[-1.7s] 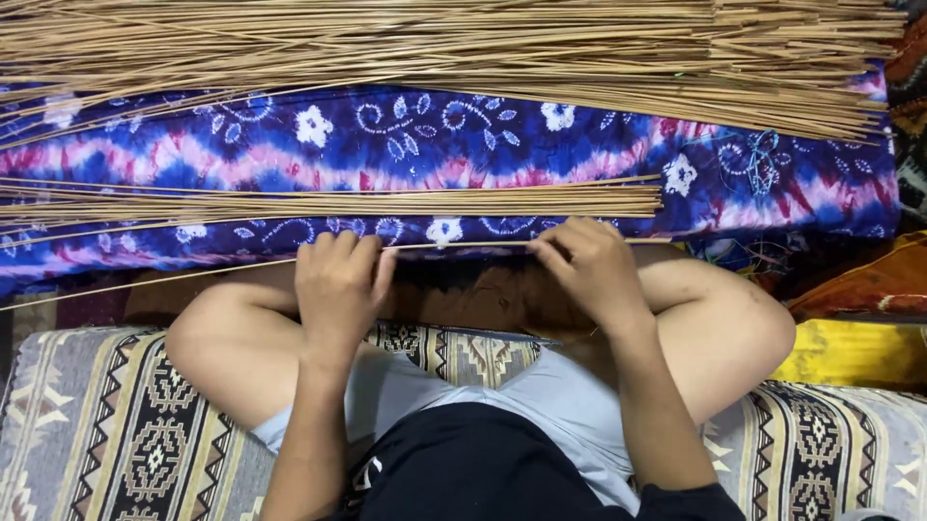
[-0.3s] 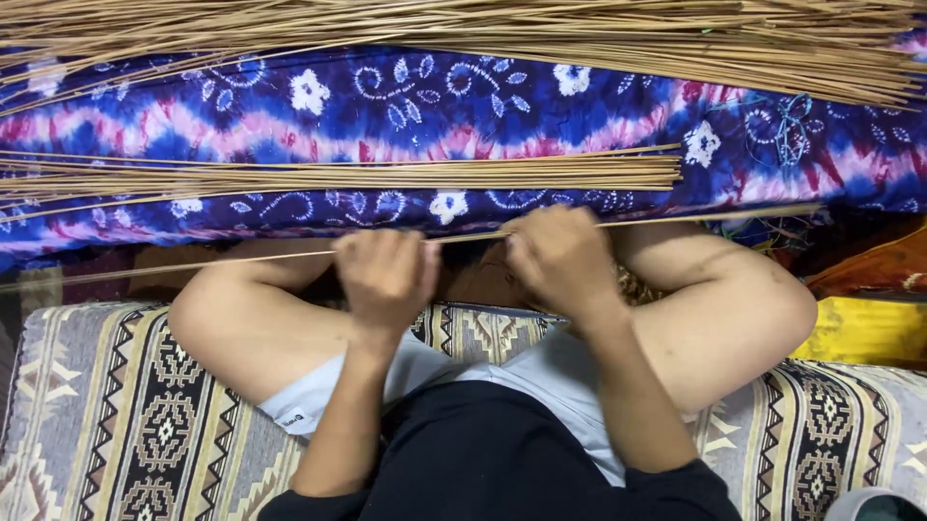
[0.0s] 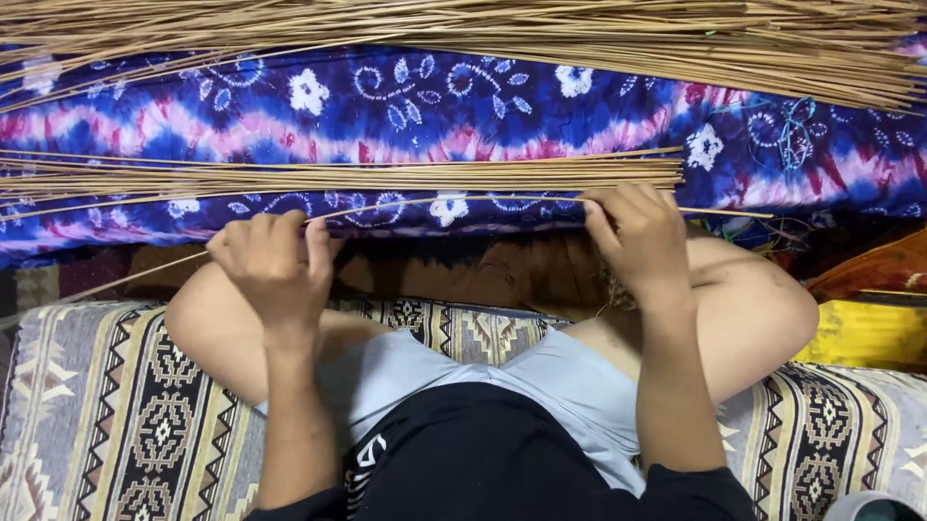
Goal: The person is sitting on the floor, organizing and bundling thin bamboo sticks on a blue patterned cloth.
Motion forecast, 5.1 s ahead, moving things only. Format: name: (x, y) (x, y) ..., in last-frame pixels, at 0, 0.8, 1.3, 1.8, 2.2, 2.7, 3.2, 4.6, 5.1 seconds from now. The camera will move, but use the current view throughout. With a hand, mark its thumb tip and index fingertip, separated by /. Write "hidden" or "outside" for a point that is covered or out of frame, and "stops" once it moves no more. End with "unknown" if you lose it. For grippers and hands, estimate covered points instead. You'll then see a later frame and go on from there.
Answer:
small bundle of bamboo sticks: (342, 178) (369, 164) (364, 172) (357, 173) (361, 165) (358, 160) (366, 152) stops
left hand: (318, 217)/(302, 224) (389, 174)/(370, 145) (398, 179)/(366, 162) (407, 193)/(367, 164) (357, 155)/(330, 176) (358, 132)/(337, 174) (381, 123)/(359, 162) (358, 131)/(346, 145) (381, 146)/(363, 153)
right hand: (587, 208)/(587, 203) (603, 185)/(613, 142) (620, 203)/(625, 176) (626, 189)/(636, 169) (630, 170)/(626, 141) (725, 101)/(662, 72) (782, 128)/(735, 90) (619, 126)/(600, 132) (609, 145)/(614, 132)

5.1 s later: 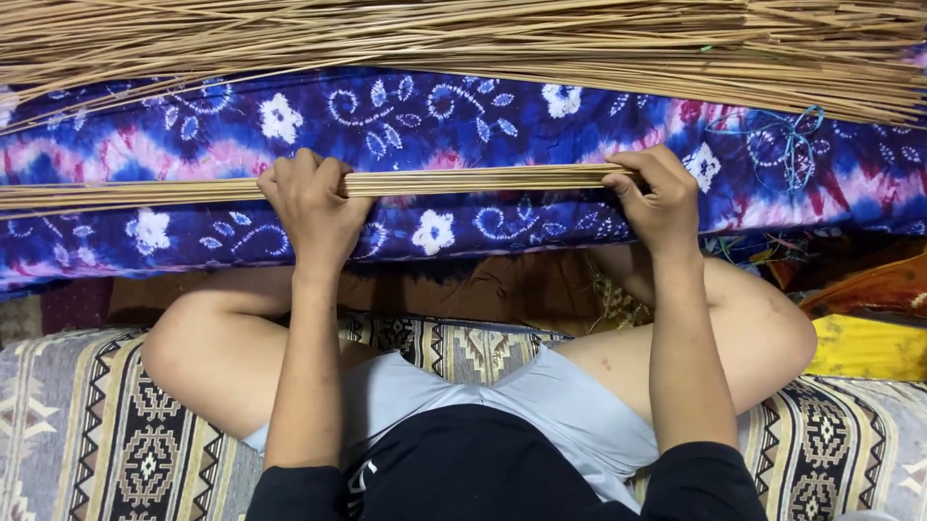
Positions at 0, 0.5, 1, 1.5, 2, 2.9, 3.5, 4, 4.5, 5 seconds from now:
left hand: (362, 175)/(343, 185) (390, 191)/(360, 177) (388, 188)/(361, 177) (386, 184)/(361, 180) (384, 181)/(360, 182) (381, 180)/(358, 181) stops
right hand: (602, 173)/(607, 159) (604, 170)/(619, 151) (602, 175)/(618, 148) (604, 172)/(616, 148) (606, 170)/(625, 149) (621, 174)/(638, 138) (627, 172)/(653, 130) (623, 169)/(643, 134) (622, 167)/(638, 145) (630, 166)/(642, 142)

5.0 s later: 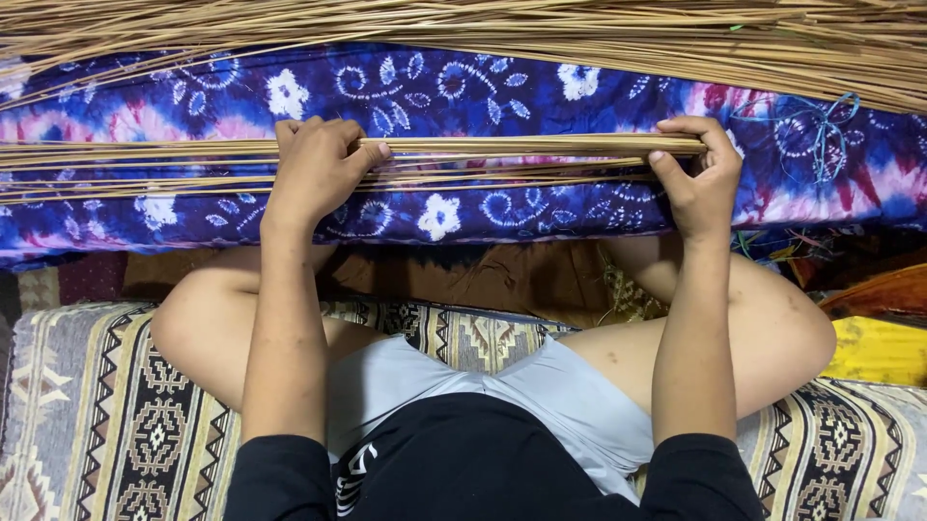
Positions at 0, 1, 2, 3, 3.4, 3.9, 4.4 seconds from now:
small bundle of bamboo sticks: (352, 149) (353, 146) (358, 148) (345, 158) (335, 170) (314, 171) (316, 149)
left hand: (388, 152)/(361, 161) (389, 160)/(364, 154) (383, 155)/(368, 153) (393, 143)/(360, 142) (381, 136)/(354, 138) (382, 136)/(352, 144) (367, 155)/(359, 150)
right hand: (651, 149)/(665, 124) (660, 141)/(678, 120) (661, 148)/(669, 122) (601, 179)/(616, 135) (608, 206)/(616, 170) (615, 233)/(627, 197) (655, 153)/(642, 144)

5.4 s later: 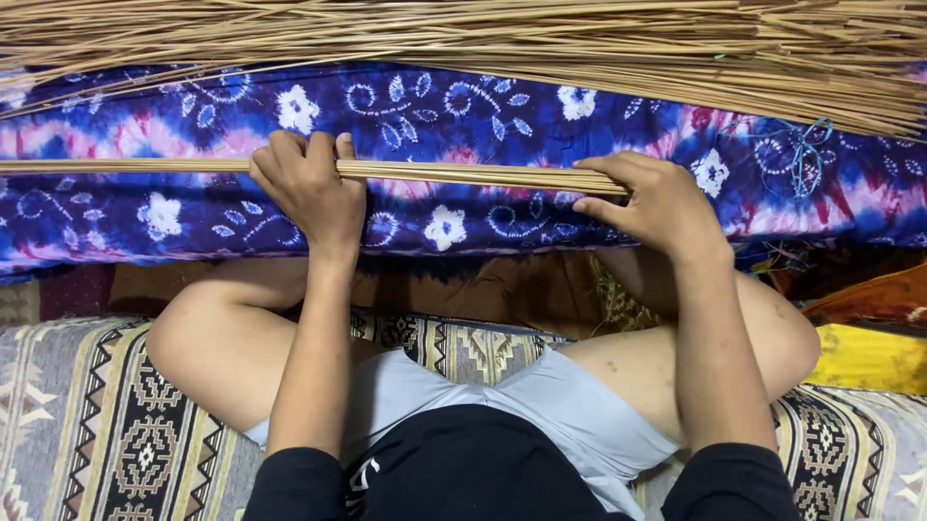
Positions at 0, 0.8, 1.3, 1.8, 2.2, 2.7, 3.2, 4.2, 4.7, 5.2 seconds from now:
small bundle of bamboo sticks: (336, 168) (334, 178) (318, 184) stops
thin bamboo stick: hidden hidden hidden (461, 79) (461, 90) (453, 132) (448, 212) (440, 303) (341, 313) (484, 271)
left hand: (341, 133)/(330, 161) (412, 187)/(373, 185) (418, 109)/(396, 98) (418, 104)/(402, 78) (408, 110)/(390, 73) (398, 130)/(382, 99) (346, 223)/(317, 241) (460, 302)/(426, 317) (442, 304)/(416, 322) (363, 280)/(335, 300)
right hand: (578, 205)/(577, 168) (616, 197)/(628, 174) (622, 127)/(615, 103) (619, 102)/(616, 103) (642, 114)/(633, 104) (712, 142)/(696, 137) (618, 212)/(629, 212) (510, 300)/(517, 299) (531, 293)/(542, 298) (590, 274)/(600, 275)

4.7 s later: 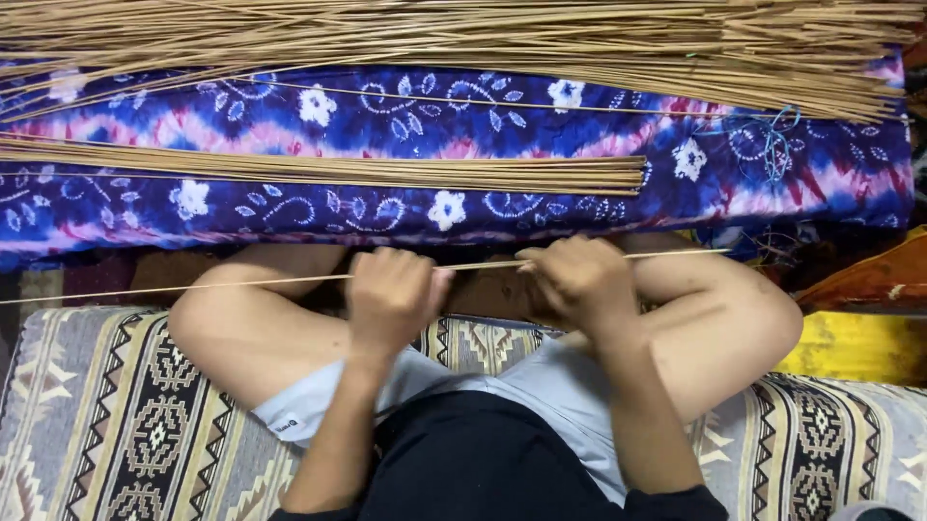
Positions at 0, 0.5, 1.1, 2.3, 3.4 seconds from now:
small bundle of bamboo sticks: (324, 169) (324, 169) (324, 169) (366, 166) (363, 170)
thin bamboo stick: (355, 276) (484, 239) (478, 245) hidden hidden
thin bamboo stick: (498, 104) (498, 104) (498, 104) (498, 104) (514, 119)
left hand: (446, 268)/(423, 287) (375, 245)/(349, 265) (399, 247)/(366, 261) (399, 160)/(383, 139) (400, 105)/(396, 103)
right hand: (528, 261)/(538, 266) (581, 241)/(590, 244) (555, 243)/(560, 244) (570, 165)/(571, 144) (620, 131)/(619, 127)

